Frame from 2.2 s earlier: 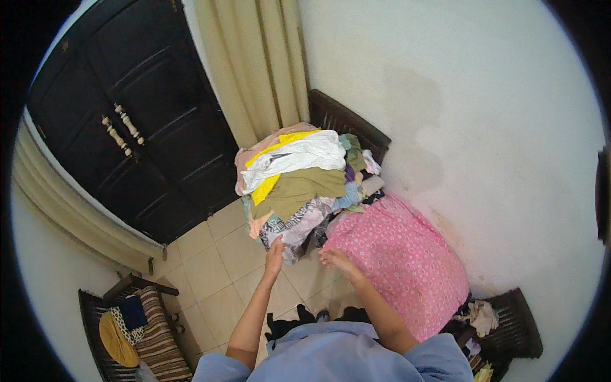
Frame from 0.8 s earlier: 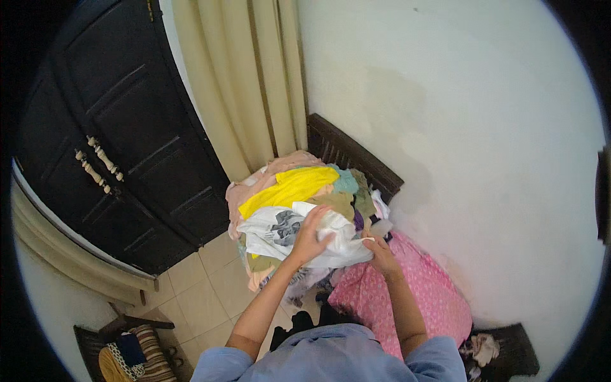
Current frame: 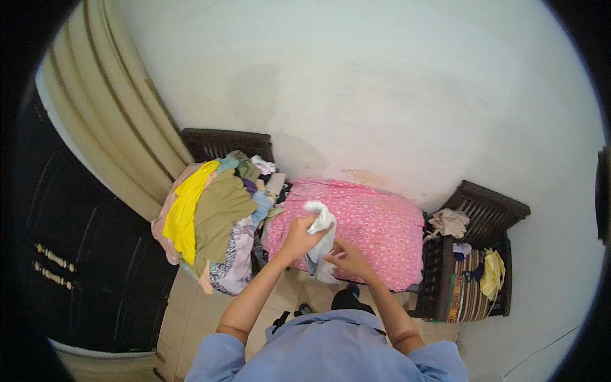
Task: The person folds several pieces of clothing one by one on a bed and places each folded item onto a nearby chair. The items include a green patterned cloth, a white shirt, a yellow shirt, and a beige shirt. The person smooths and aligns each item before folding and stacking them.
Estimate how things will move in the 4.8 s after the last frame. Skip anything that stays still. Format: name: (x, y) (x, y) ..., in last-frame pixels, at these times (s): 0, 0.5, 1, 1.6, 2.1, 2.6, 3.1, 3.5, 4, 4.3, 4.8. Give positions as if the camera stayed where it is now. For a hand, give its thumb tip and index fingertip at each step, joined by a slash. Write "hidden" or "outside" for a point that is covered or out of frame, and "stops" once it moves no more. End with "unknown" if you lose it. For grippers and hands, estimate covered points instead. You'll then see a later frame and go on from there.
white printed T-shirt: (322, 245) (362, 219) (361, 199) (368, 174) (353, 229) (350, 226) (354, 232) (349, 234) (350, 231) (352, 234) (351, 244)
left hand: (329, 225)/(324, 221) (309, 155)/(308, 157) (300, 167)/(298, 169) (290, 181)/(292, 173) (276, 253)/(281, 247) (284, 223)/(283, 220) (289, 236)/(288, 241) (281, 238)/(280, 239) (305, 242)/(305, 235) (309, 211)/(308, 208) (307, 199)/(301, 200)
right hand: (326, 257)/(327, 247) (412, 246)/(413, 240) (442, 207)/(442, 203) (448, 219)/(449, 212) (415, 281)/(415, 276) (415, 254)/(417, 251) (410, 270)/(408, 272) (414, 278)/(414, 278) (376, 256)/(378, 252) (396, 238)/(399, 237) (407, 226)/(411, 227)

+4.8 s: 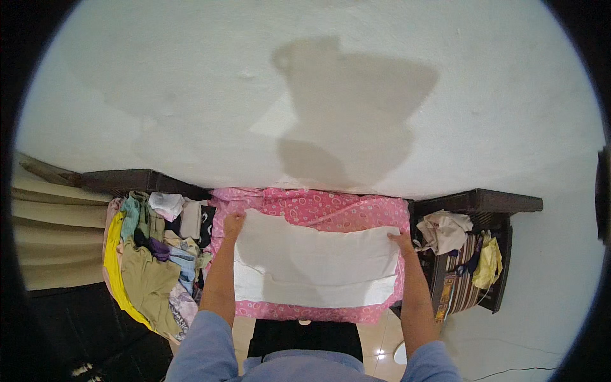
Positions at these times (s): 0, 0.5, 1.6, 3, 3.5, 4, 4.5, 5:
white printed T-shirt: (315, 265) (310, 274) (312, 279) (279, 271) (276, 271) (277, 268) stops
left hand: (246, 215)/(240, 215) (229, 242)/(230, 238) (266, 266)/(260, 250) (250, 269)/(249, 263) (244, 259)/(242, 253) (241, 264)/(235, 248) (253, 290)/(254, 277) (246, 298)/(249, 291)
right hand: (389, 233)/(394, 229) (415, 268)/(413, 265) (392, 269)/(397, 266) (319, 265)/(318, 254) (314, 263)/(314, 257) (324, 253)/(326, 247) (313, 299)/(316, 288) (322, 296)/(322, 291)

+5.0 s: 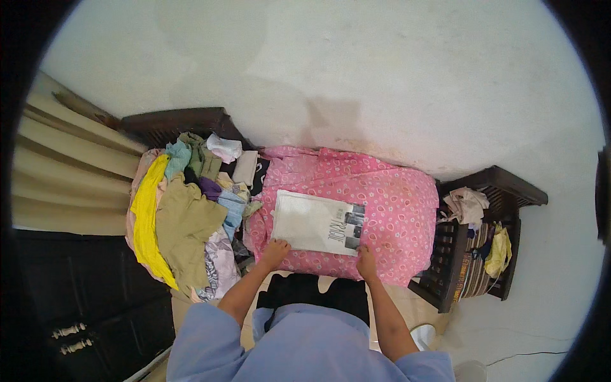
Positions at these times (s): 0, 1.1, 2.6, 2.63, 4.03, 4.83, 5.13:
white printed T-shirt: (318, 223) (422, 234) (486, 290) (486, 289) (452, 276) (464, 280) (464, 280)
left hand: (284, 254)/(288, 247) (414, 238)/(417, 239) (493, 291)/(490, 289) (491, 289)/(488, 285) (445, 249)/(449, 240) (381, 230)/(377, 221) (249, 255)/(256, 249)
right hand: (360, 253)/(360, 249) (406, 297)/(397, 284) (462, 302)/(455, 290) (462, 303)/(456, 291) (427, 297)/(426, 298) (446, 269)/(449, 265) (328, 264)/(325, 257)

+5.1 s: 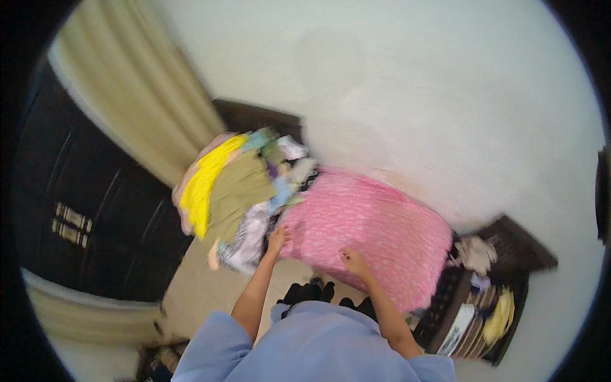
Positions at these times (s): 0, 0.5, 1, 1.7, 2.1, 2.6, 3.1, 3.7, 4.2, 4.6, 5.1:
bright yellow shirt: (204, 180) (204, 180) (203, 183) (265, 214) (332, 238) (317, 255) (319, 248) (414, 258) (388, 221) (376, 234) (379, 232)
left hand: (282, 225)/(288, 227) (207, 273)/(217, 270) (225, 284)/(233, 281) (260, 208)/(272, 203) (294, 227)/(305, 223) (322, 246)/(327, 239) (310, 225)/(314, 216) (357, 247)/(362, 243) (322, 231)/(324, 229) (305, 248)/(307, 251) (286, 250)/(289, 253)
right hand: (342, 256)/(341, 251) (236, 230)/(232, 227) (221, 197)/(216, 196) (325, 277)/(318, 277) (339, 257)/(342, 243) (324, 247)/(329, 230) (353, 253)/(359, 247) (482, 232)/(485, 226) (381, 238)/(381, 239) (401, 285)/(410, 283) (423, 291)/(417, 290)

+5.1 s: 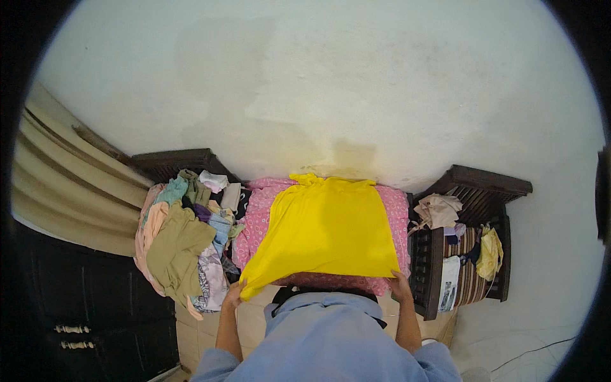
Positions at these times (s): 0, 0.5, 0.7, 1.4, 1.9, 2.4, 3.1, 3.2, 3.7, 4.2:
bright yellow shirt: (327, 229) (318, 204) (315, 176) (326, 231) (332, 218) (330, 223) (328, 225) (329, 227) (329, 224) (329, 222)
left hand: (246, 281)/(251, 282) (228, 192)/(235, 190) (208, 168)/(219, 164) (247, 273)/(249, 272) (243, 228)/(246, 224) (258, 240)/(256, 241) (262, 243)/(260, 248) (260, 247)/(254, 253) (271, 226)/(267, 224) (270, 210)/(268, 207)
right hand: (393, 270)/(388, 269) (406, 204)/(400, 204) (434, 193)/(426, 188) (397, 283)/(395, 282) (403, 255)/(401, 253) (391, 263)/(391, 265) (395, 268)/(394, 268) (397, 269)/(396, 269) (389, 247)/(391, 236) (391, 247)/(393, 243)

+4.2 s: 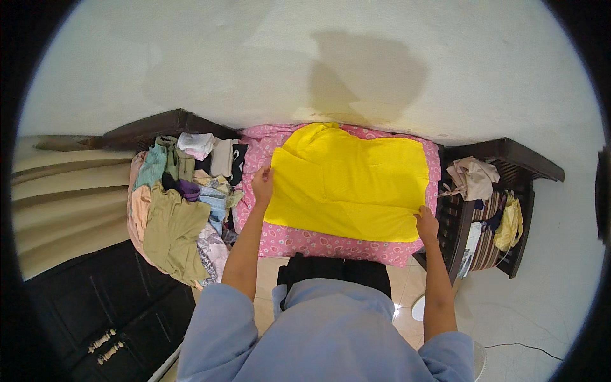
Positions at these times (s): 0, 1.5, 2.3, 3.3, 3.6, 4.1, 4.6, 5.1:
bright yellow shirt: (347, 184) (340, 182) (344, 182) (346, 181) (348, 181) (353, 187) (351, 181) (347, 205)
left hand: (272, 171)/(268, 167) (267, 191)/(269, 186) (273, 189)/(270, 190) (277, 180)/(277, 184) (288, 181)/(283, 168) (306, 145)/(291, 137) (286, 127)/(282, 128) (252, 196)/(254, 192)
right hand: (419, 215)/(421, 210) (317, 209)/(313, 198) (314, 216)/(312, 208) (316, 209)/(312, 200) (339, 203)/(335, 191) (417, 161)/(421, 160) (429, 146)/(427, 142) (435, 209)/(432, 203)

